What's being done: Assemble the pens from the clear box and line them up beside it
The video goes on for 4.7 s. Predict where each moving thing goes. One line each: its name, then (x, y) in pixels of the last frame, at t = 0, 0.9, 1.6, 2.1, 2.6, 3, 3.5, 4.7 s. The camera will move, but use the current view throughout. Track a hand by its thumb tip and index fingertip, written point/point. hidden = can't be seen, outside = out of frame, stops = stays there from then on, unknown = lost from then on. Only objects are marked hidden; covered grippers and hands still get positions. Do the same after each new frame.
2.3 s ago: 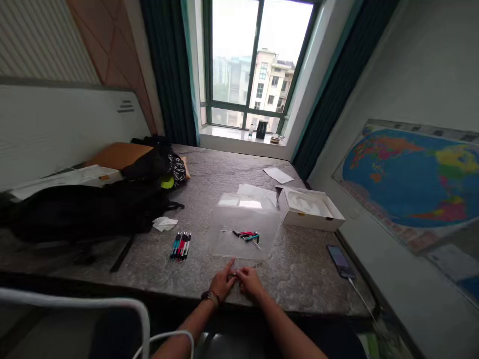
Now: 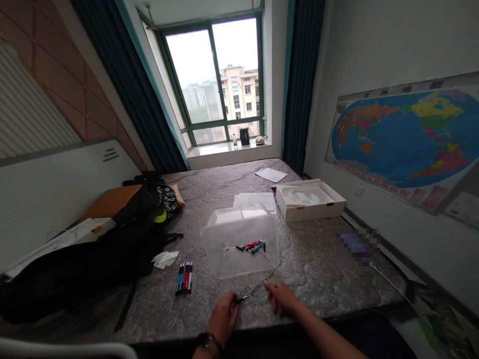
silver and black pen: (239, 300) (251, 302) (250, 298) (253, 300) (252, 297) (250, 298) (247, 299) (248, 295)
left hand: (237, 307)/(240, 305) (249, 302)/(253, 305) (251, 303)/(252, 299) (252, 304)/(251, 302) (249, 301)/(249, 303) (245, 297)/(246, 303) (243, 295)/(245, 302) (247, 298)/(248, 299)
right hand: (266, 283)/(269, 301) (257, 295)/(258, 305) (254, 290)/(259, 309) (254, 292)/(258, 305) (255, 290)/(259, 300) (257, 291)/(261, 299) (260, 283)/(264, 299) (253, 282)/(257, 295)

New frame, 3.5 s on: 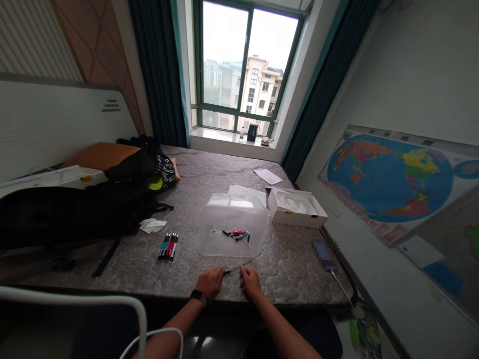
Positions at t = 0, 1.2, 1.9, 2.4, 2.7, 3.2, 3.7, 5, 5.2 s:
right hand: (239, 262)/(239, 276) (233, 260)/(234, 272) (232, 262)/(235, 271) (231, 263)/(235, 273) (232, 264)/(235, 273) (234, 264)/(236, 274) (232, 266)/(235, 271) (242, 261)/(242, 265) (240, 257)/(241, 260)

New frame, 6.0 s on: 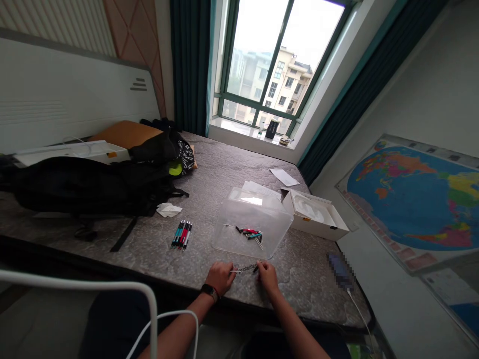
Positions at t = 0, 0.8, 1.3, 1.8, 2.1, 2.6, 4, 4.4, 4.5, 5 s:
black pen grip: (258, 264) (252, 268) (262, 249) hidden hidden hidden hidden hidden hidden hidden
thin white ink refill: (237, 271) (237, 273) (236, 270) (237, 270) (235, 271) (236, 271) (264, 247) stops
right hand: (256, 261)/(259, 269) (253, 269)/(252, 265) (260, 255)/(258, 258) (246, 278)/(244, 278) (238, 281)/(237, 276) (238, 272)/(238, 273) (266, 255)/(265, 263) (252, 274)/(251, 281) (246, 272)/(244, 276) (233, 269)/(234, 273)

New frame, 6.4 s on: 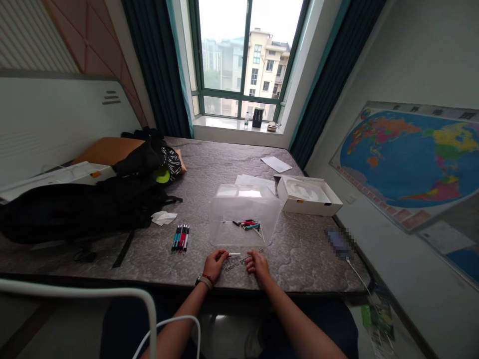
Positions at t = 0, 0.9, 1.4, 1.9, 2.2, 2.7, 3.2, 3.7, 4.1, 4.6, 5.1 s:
left hand: (228, 253)/(228, 254) (235, 266)/(235, 263) (233, 258)/(233, 255) (234, 262)/(234, 259) (234, 260)/(234, 259) (229, 254)/(227, 260) (231, 256)/(228, 262) (232, 254)/(224, 267) (231, 249)/(229, 264) (230, 243)/(228, 258) (227, 244)/(226, 259)
right hand: (254, 248)/(249, 253) (241, 253)/(241, 256) (235, 257)/(233, 264) (234, 256)/(228, 261) (236, 255)/(235, 265) (240, 254)/(238, 263) (243, 252)/(240, 263) (241, 257)/(241, 266) (243, 255)/(246, 258) (247, 241)/(246, 242) (255, 231)/(255, 227)

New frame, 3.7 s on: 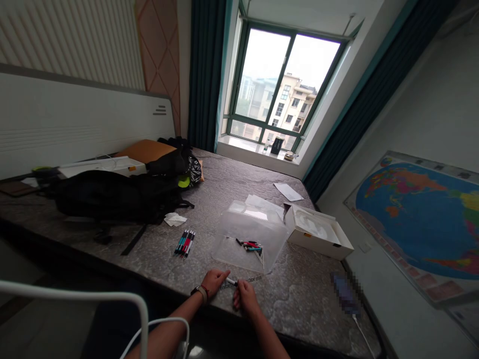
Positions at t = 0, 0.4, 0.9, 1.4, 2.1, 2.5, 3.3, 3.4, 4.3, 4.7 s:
silver and black pen: (231, 281) (233, 276) (234, 267) (232, 267) hidden hidden hidden hidden hidden hidden
left hand: (230, 272)/(220, 284) (230, 267)/(225, 282) (230, 260)/(225, 275) (227, 260)/(223, 276) (228, 264)/(228, 276) (231, 270)/(235, 277) (231, 264)/(238, 271) (229, 263)/(236, 268) (215, 264)/(213, 268) (196, 243)/(192, 241)
right hand: (238, 278)/(236, 288) (242, 276)/(243, 280) (249, 262)/(247, 263) (258, 254)/(258, 249) (256, 258)/(262, 250) (238, 281)/(237, 279) (230, 277)/(226, 274) (234, 271)/(231, 268) (254, 289)/(251, 286) (254, 289)/(251, 286)

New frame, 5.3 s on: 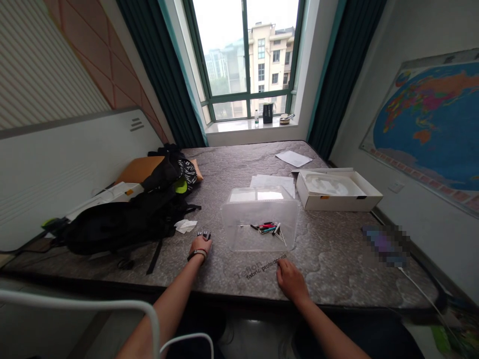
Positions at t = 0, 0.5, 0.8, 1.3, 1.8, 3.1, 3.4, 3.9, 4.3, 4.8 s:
silver and black pen: (209, 237) (256, 266) (261, 266) stops
left hand: (210, 241)/(207, 243) (250, 269)/(253, 269) (260, 268)/(260, 265) (262, 268)/(260, 268) (261, 268)/(259, 270) (260, 269)/(260, 272) (259, 267)/(260, 272) (261, 270)/(260, 267) stops
right hand: (281, 269)/(277, 266) (268, 264)/(270, 275) (264, 260)/(266, 274) (266, 256)/(269, 274) (265, 261)/(268, 270) (266, 263)/(270, 266) (268, 255)/(270, 260) (273, 257)/(273, 267) (269, 260)/(270, 270) (265, 262)/(269, 270)

